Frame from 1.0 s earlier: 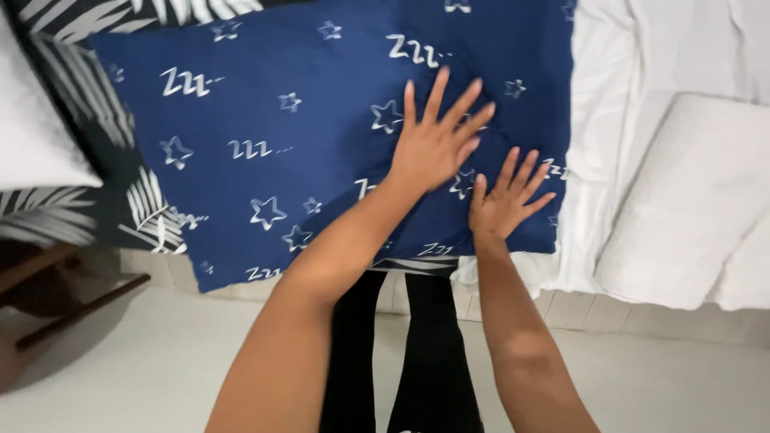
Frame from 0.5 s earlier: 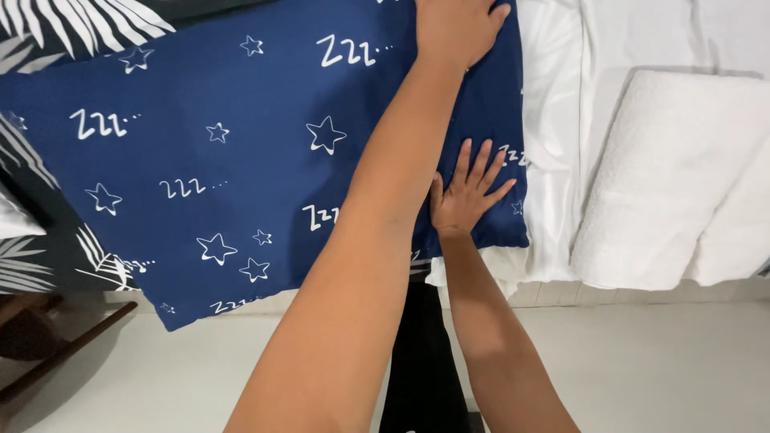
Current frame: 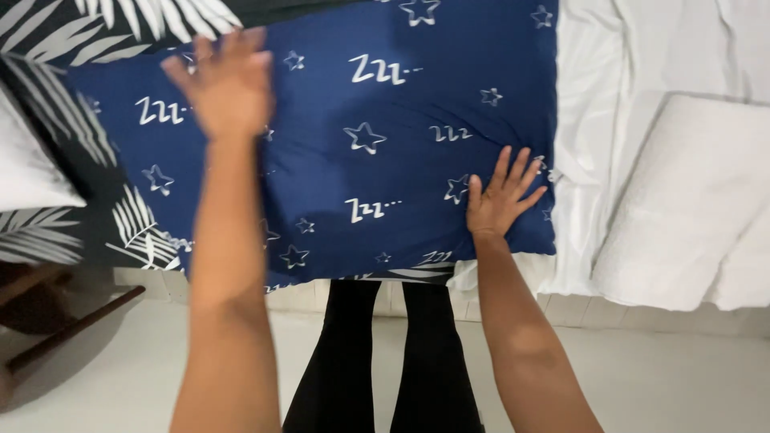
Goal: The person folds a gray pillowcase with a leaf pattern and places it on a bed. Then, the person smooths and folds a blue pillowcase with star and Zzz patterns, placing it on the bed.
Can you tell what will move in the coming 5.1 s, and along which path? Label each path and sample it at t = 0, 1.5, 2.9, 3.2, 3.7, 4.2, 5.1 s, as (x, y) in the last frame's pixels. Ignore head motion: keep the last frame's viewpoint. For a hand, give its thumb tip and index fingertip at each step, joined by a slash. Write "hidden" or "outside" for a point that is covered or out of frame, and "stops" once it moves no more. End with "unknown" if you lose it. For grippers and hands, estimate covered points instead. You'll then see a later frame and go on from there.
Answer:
left hand: (260, 56)/(253, 35) (208, 120)/(179, 91) (449, 188)/(451, 152) (262, 215)/(241, 189) (228, 219)/(200, 197) (375, 221)/(336, 195) (383, 134)/(360, 106)
right hand: (472, 175)/(507, 148) (289, 127)/(278, 84) (497, 153)/(520, 121) (494, 156)/(518, 124) (315, 250)/(301, 224) (479, 201)/(520, 177) (482, 201)/(521, 177)

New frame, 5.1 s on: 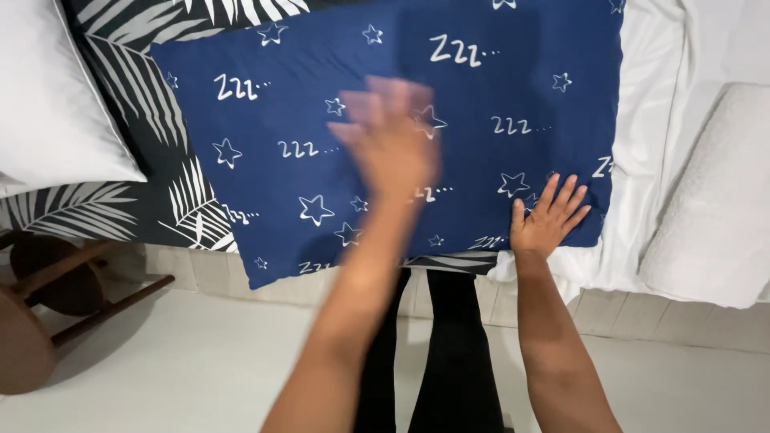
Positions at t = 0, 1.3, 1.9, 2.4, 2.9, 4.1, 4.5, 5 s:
blue pillow with star and Zzz pattern: (395, 130) (334, 216) outside outside outside outside (755, 384) (716, 341)
left hand: (422, 126)/(402, 98) (177, 190)/(205, 184) (261, 238)/(283, 211) (665, 393)/(647, 327) (735, 331)/(716, 288) (714, 230)/(707, 192) (696, 215)/(683, 188) (670, 192)/(655, 160)
right hand: (516, 198)/(556, 175) (500, 272)/(515, 258) outside outside outside outside (693, 420)/(691, 408) (641, 369)/(636, 356)

